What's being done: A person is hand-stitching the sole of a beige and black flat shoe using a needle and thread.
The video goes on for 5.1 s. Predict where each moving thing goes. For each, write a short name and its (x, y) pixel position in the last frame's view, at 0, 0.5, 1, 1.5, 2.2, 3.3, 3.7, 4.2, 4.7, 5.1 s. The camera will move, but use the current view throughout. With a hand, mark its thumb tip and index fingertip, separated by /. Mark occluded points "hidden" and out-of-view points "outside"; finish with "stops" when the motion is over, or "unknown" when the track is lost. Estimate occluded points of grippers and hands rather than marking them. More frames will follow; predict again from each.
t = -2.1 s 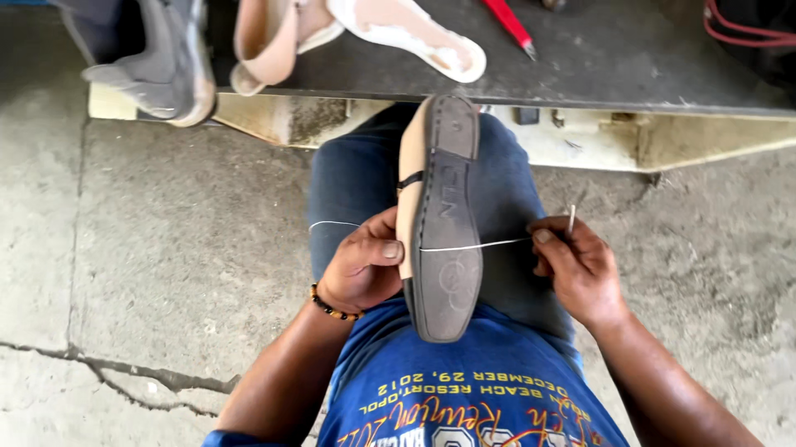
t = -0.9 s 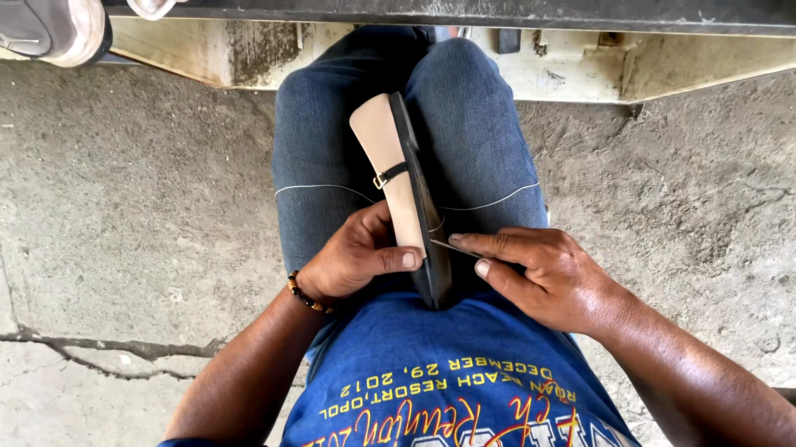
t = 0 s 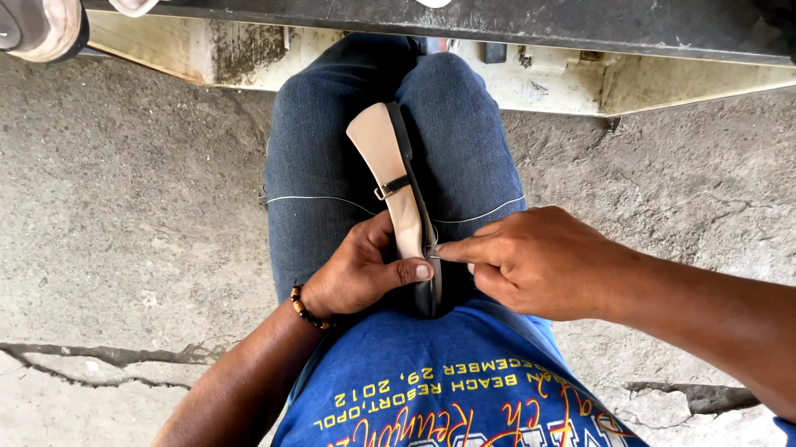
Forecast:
beige and black flat shoe: (398, 205) (420, 207) (424, 211) (420, 216) (413, 219) (411, 221) (410, 223) (409, 224) (413, 226) (406, 212)
stitching awl: (438, 253) (481, 233) (479, 231) (491, 228) (475, 234) (478, 249) (466, 242) (452, 234) (452, 236) (514, 199)
white thread: (479, 216) (405, 214) (303, 213) (312, 220) (351, 218) (449, 241) (567, 189) (444, 236) (379, 228) (453, 218)
left hand: (426, 271)/(423, 248) (418, 250)/(419, 222) (409, 231)/(419, 230) (427, 250)/(432, 242) (290, 209)/(296, 191) (403, 255)/(397, 231) (408, 258)/(402, 238) (412, 258)/(398, 232) (358, 218)/(329, 236) (415, 220)/(407, 225)
right hand: (477, 265)/(439, 256) (493, 246)/(471, 231) (483, 241)/(477, 238) (467, 245)/(527, 244) (494, 258)/(474, 262) (492, 254)/(472, 250) (786, 269)/(739, 250) (432, 275)/(461, 252) (435, 268)/(467, 267) (487, 207)/(483, 188)

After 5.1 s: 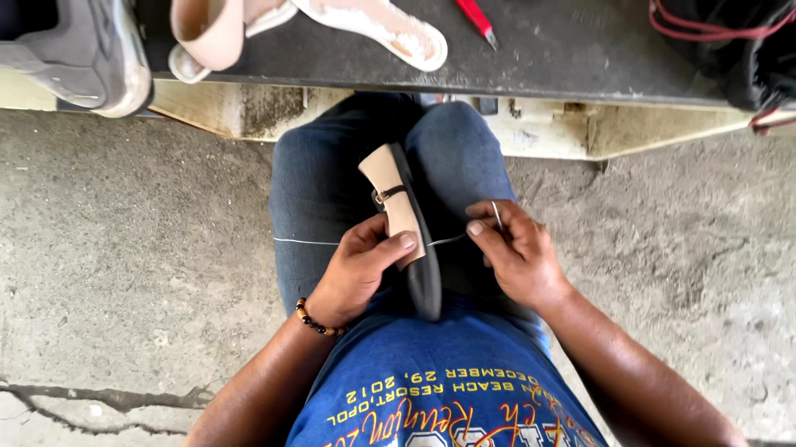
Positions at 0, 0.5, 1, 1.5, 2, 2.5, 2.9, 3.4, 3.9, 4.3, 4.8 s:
beige and black flat shoe: (404, 228) (354, 214) (333, 249) (388, 213) (394, 255) (417, 270) (407, 249) stops
stitching awl: (499, 220) (502, 225) (479, 212) (505, 203) (504, 213) (474, 249) (444, 284) (461, 278) (452, 281) stops
white thread: (448, 240) (413, 245) (399, 262) (449, 234) (468, 235) stops
left hand: (412, 236)/(406, 242) (299, 224)/(333, 212) (286, 254)/(321, 243) (355, 210)/(362, 226) (403, 245)/(401, 237) (423, 285)/(430, 262) (424, 294)/(433, 263) (416, 288)/(426, 263) (414, 292)/(425, 264) (424, 296)/(421, 276) (434, 298)/(427, 286)
right hand: (476, 227)/(472, 212) (476, 231)/(471, 220) (455, 221)/(454, 213) (479, 211)/(475, 207) (470, 240)/(472, 213) outside (466, 324)/(446, 315) (474, 297)/(453, 266) (468, 296)/(445, 271) (487, 299)/(451, 274) (491, 298)/(452, 284)

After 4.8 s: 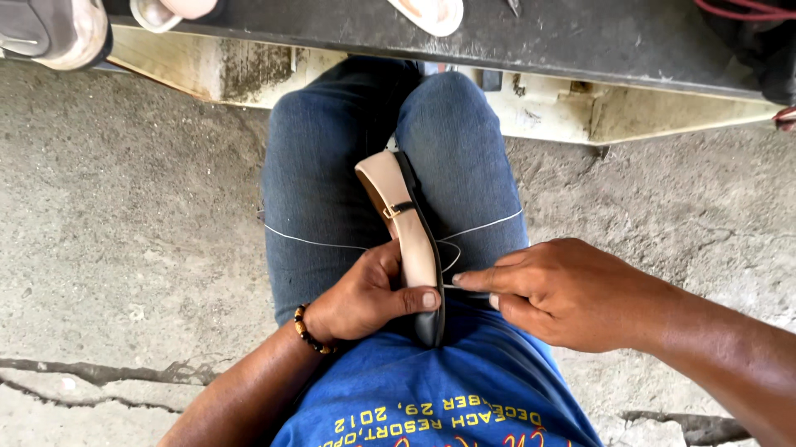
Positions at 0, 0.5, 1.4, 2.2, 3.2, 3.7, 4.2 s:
stitching awl: (455, 287) (441, 285) (475, 261) (548, 256) (488, 285) (483, 275) (464, 259)
white thread: (475, 230) (475, 230) (302, 234) (491, 260) (464, 256) (462, 267) (464, 250)
left hand: (435, 299)/(427, 284) (436, 298)/(424, 280) (413, 252)/(423, 252) (415, 262)/(417, 263) (396, 266)/(406, 228) (452, 309)/(447, 230) (374, 258)/(382, 196)
right hand: (497, 301)/(455, 283) (472, 292)/(439, 284) (491, 266)/(479, 265) (544, 276)/(536, 296) (506, 302)/(489, 283) (508, 286)/(490, 280) (430, 316)/(456, 281)

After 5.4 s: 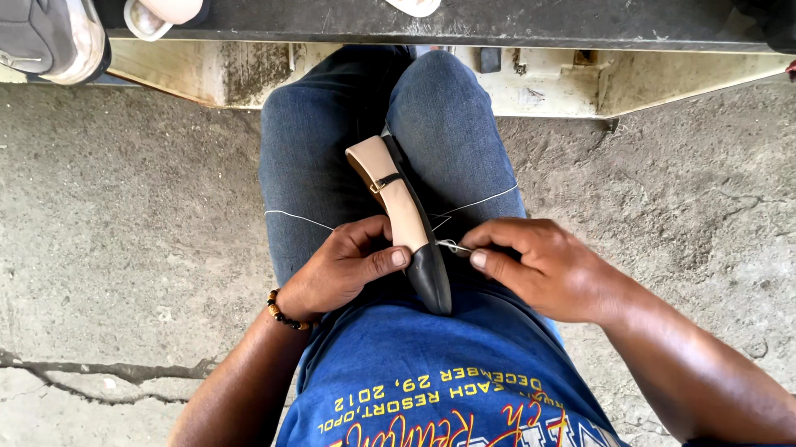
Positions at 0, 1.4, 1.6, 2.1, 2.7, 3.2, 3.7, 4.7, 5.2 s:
stitching awl: (463, 248) hidden (528, 180) (443, 233) (513, 188) (507, 52) outside outside (599, 14)
white thread: (448, 243) (538, 186) (490, 201) (375, 227) (457, 230) (461, 224) stops
white-edged loose shoe sole: (414, 6) (414, 6) (414, 6) (414, 6) (414, 6) (414, 6) outside outside outside
left hand: (405, 250)/(403, 253) (403, 256)/(398, 259) (408, 255)/(402, 243) (354, 216)/(321, 232) (375, 210)/(366, 200) (402, 214)/(398, 221) (342, 138)/(335, 130) (311, 119)/(312, 114) (317, 120)/(318, 113)
right hand: (478, 256)/(463, 258) outside (601, 219)/(590, 196) (421, 275)/(461, 268) (488, 196)/(479, 195) (487, 58)/(494, 56) outside outside (582, 9)/(582, 9)

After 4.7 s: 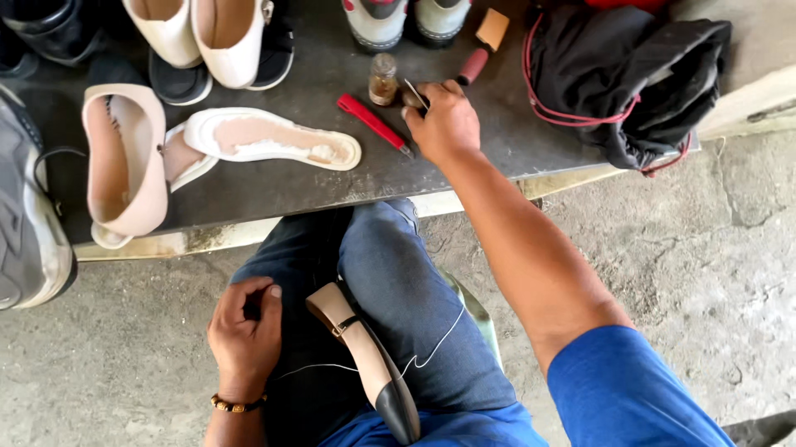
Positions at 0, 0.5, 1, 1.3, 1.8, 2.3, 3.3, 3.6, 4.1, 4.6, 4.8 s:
stitching awl: (418, 97) (488, 169) (514, 139) (510, 144) (495, 144) (499, 147) (501, 146) (494, 132) stops
awl with round brown handle: (413, 102) (481, 168) (504, 143) (500, 145) (487, 149) (491, 148) (496, 150) (491, 137) (485, 139) stops
right hand: (408, 109)/(417, 88) (474, 171)/(475, 163) (500, 141)/(496, 135) (491, 146)/(495, 136) (469, 156)/(489, 142) (476, 153)/(490, 144) (486, 148)/(492, 143) (477, 135)/(494, 131) (473, 138)/(485, 126) (467, 137)/(480, 136) (466, 138)/(479, 136)

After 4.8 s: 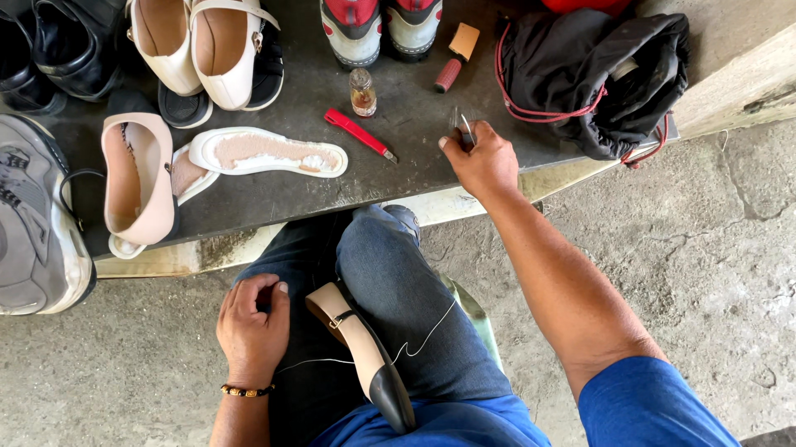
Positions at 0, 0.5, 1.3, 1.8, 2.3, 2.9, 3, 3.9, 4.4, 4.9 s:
stitching awl: (469, 129) (470, 130) (471, 131) (470, 132) (468, 133) (468, 131) (469, 132) (469, 133) (450, 140) (448, 141)
right hand: (445, 140)/(460, 138) (443, 142)/(463, 134) (450, 140)/(462, 137) (446, 143)/(461, 136) (446, 144)/(461, 134) (447, 141)/(463, 138) (447, 142)/(463, 137) (446, 144)/(460, 132) (441, 153)/(445, 127) (444, 153)/(447, 130)

